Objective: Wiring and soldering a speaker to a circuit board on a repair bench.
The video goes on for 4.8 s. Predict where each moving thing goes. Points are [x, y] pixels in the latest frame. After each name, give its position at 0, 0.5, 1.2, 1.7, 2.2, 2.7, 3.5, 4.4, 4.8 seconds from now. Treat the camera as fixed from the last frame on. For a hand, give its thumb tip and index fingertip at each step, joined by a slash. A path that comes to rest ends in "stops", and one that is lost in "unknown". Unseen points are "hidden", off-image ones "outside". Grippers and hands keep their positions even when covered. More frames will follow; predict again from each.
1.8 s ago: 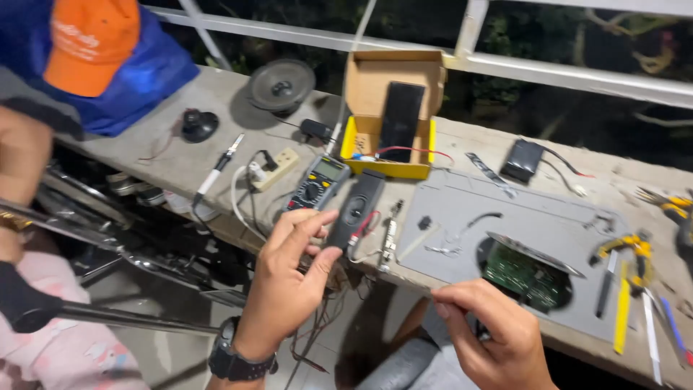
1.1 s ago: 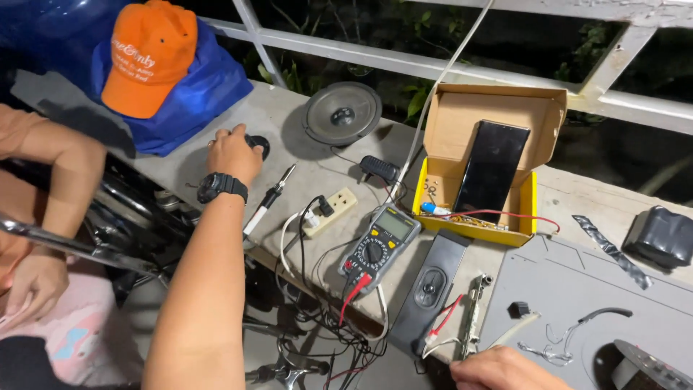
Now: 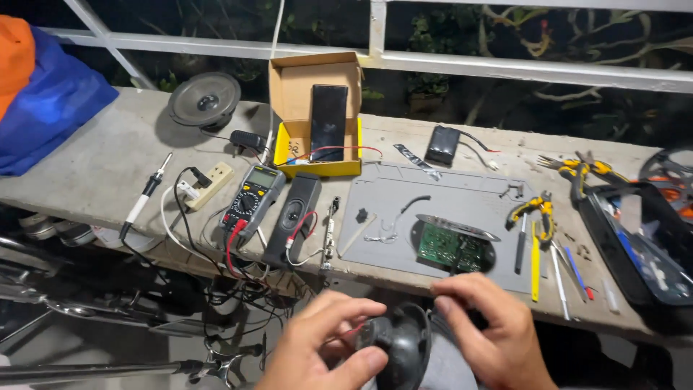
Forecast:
small black horn tweeter: [396, 344] [404, 321] [391, 306] [382, 300] [346, 291] [343, 287] [319, 278] [352, 258] [355, 255]
rectangular black speaker: [292, 218] [292, 218] [292, 218] [292, 218] [291, 217] [273, 212] [267, 210] stops
narrow button circuit strip: [330, 233] [330, 233] [330, 233] [330, 233] [314, 224] [298, 222] [291, 221] stops
bent silver solder wire: [381, 235] [378, 238] [441, 172] [467, 189] stops
left hand: [382, 352]/[385, 313] [378, 315]/[391, 309] [366, 305]/[381, 294] [354, 303]/[361, 293] [332, 288]/[350, 276] [328, 285]/[346, 273] [302, 285]/[319, 267] [344, 279]/[336, 259] [339, 287]/[342, 259]
right hand: [440, 303]/[433, 291] [385, 251]/[386, 239] [459, 178]/[442, 170] [361, 224]/[352, 218] [321, 230]/[320, 233] [308, 223]/[295, 213] [349, 233]/[349, 230] [368, 288]/[362, 251] [383, 266]/[365, 254]

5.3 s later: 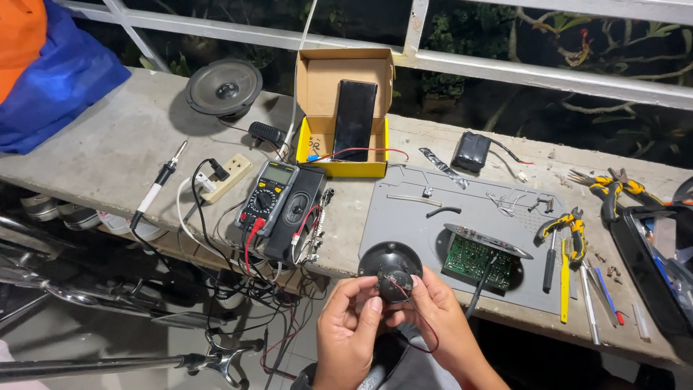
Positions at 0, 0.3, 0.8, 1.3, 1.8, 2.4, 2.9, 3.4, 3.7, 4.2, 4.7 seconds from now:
small black horn tweeter: [391, 274] [391, 275] [394, 283] [399, 282] [409, 289] [403, 287] [397, 284] [412, 266] [411, 266] [402, 268] [387, 278]
left hand: [376, 301]/[377, 283] [384, 307]/[375, 281] [394, 313]/[390, 298] [397, 311]/[391, 293] [401, 321]/[402, 314] [392, 318]/[387, 303] [375, 305]/[376, 301] [349, 305]/[354, 323] [367, 288]/[363, 296] [374, 291]/[378, 282] [359, 301]/[360, 302]
right hand: [410, 278]/[388, 274] [404, 278]/[385, 275] [398, 290]/[383, 303] [405, 287]/[392, 268] [399, 306]/[403, 266] [405, 292]/[400, 265] [420, 278]/[406, 269] [430, 271]/[415, 255] [425, 270]/[409, 261] [423, 276]/[410, 267] [410, 281]/[397, 274]

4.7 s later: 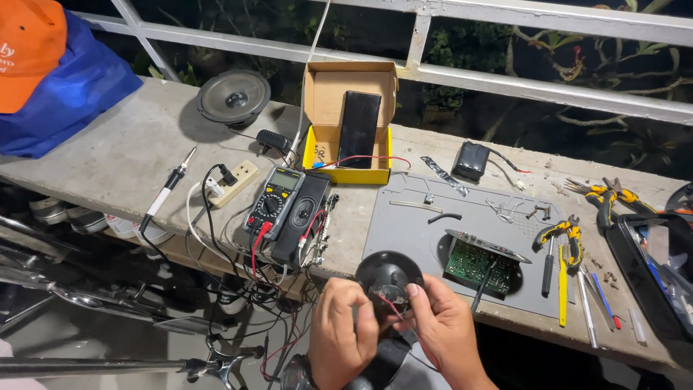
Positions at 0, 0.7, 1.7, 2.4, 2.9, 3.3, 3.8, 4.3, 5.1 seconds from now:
small black horn tweeter: [389, 282] [396, 275] [397, 275] [374, 216] [370, 222] [370, 228] stops
left hand: [361, 303]/[363, 304] [350, 283]/[344, 285] [358, 280]/[358, 274] [353, 281]/[345, 282] [365, 286]/[365, 294] [358, 283]/[367, 290] [406, 320]/[399, 319] [449, 312]/[467, 307] [454, 303]/[480, 307]
right hand: [410, 286]/[397, 279] [415, 281]/[403, 277] [415, 282]/[403, 279] [380, 231]/[378, 220] [382, 235]/[395, 217] [401, 256]/[405, 236] [445, 314]/[432, 286] [438, 368]/[439, 310] [466, 377]/[466, 315]

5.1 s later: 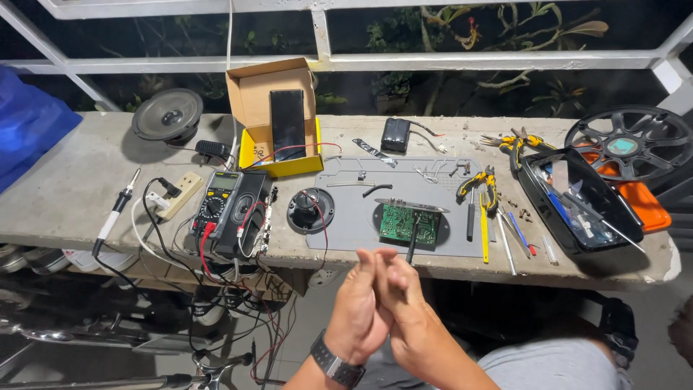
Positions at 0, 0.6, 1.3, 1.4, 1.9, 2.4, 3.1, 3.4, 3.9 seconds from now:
left hand: [367, 251]/[393, 252] [355, 246]/[373, 286] [389, 273]/[388, 281] [391, 278]/[389, 284] [367, 292]/[400, 272] [397, 333]/[415, 278] [408, 333]/[427, 319] [382, 287]/[390, 276] [366, 280]/[380, 266]
right hand: [388, 314]/[376, 258] [375, 326]/[348, 298] [408, 277]/[405, 286] [405, 276]/[417, 303] [396, 273]/[391, 249] [416, 267]/[407, 274] [437, 251]/[430, 291] [450, 252]/[453, 235] [416, 267]/[407, 252]

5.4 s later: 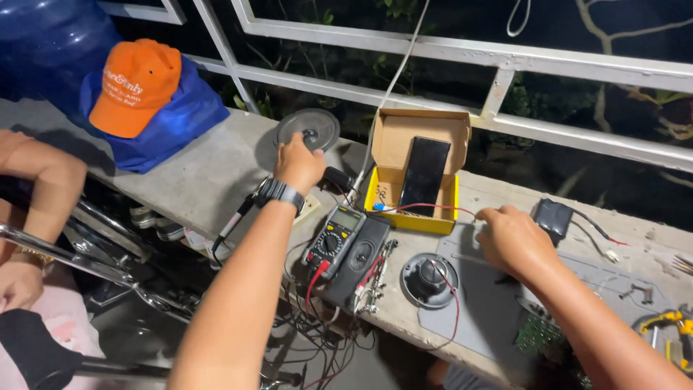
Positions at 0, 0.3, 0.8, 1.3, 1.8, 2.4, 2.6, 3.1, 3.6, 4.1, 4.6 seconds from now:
large round gray speaker: [309, 132] [308, 135] [314, 128] [316, 129] [311, 117] [506, 188] [520, 191] [516, 195] [515, 202] [520, 206] [521, 210]
black battery pack: [551, 220] [551, 220] [551, 220] [551, 220] hidden hidden hidden [594, 225] [597, 237] stops
left hand: [318, 153]/[300, 138] [297, 147]/[277, 145] [301, 138]/[302, 143] [301, 133]/[295, 143] [281, 135]/[279, 139] [450, 196]/[444, 195] [476, 196]/[469, 196] [478, 205]/[470, 203] [480, 205]/[472, 206] [476, 211]/[475, 208] [489, 244]/[488, 248]
right hand: [486, 237]/[482, 219] [486, 238]/[489, 211] [475, 229]/[473, 228] [478, 225]/[475, 225] [526, 205]/[512, 190] [541, 231]/[535, 217] [536, 231]/[537, 215] [595, 238]/[578, 227] [617, 301]/[603, 288] outside outside

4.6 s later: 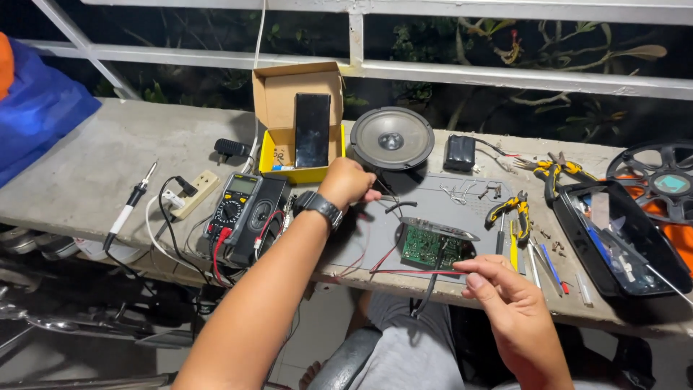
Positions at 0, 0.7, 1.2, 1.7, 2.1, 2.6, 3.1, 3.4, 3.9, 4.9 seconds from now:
amplifier circuit board with black faceplate: [435, 246] [435, 246] [435, 246] [435, 246] [433, 247] [439, 268] [413, 305] [411, 307] [413, 307] [410, 339]
left hand: [373, 177]/[373, 182] [360, 178]/[376, 191] [385, 173]/[366, 195] [452, 315]/[457, 297] [393, 300]/[400, 272] [387, 287]/[389, 268] [379, 288]/[378, 255] [382, 295]/[376, 253] [389, 302]/[375, 259] [435, 369]/[385, 268]
right hand: [472, 279]/[453, 270] [462, 273]/[457, 259] [484, 284]/[487, 274] [453, 312]/[449, 302] [472, 231]/[469, 232] [486, 276]/[489, 249] [435, 365]/[434, 360] [431, 366]/[428, 364] [437, 362]/[435, 364] [428, 285]/[405, 273]

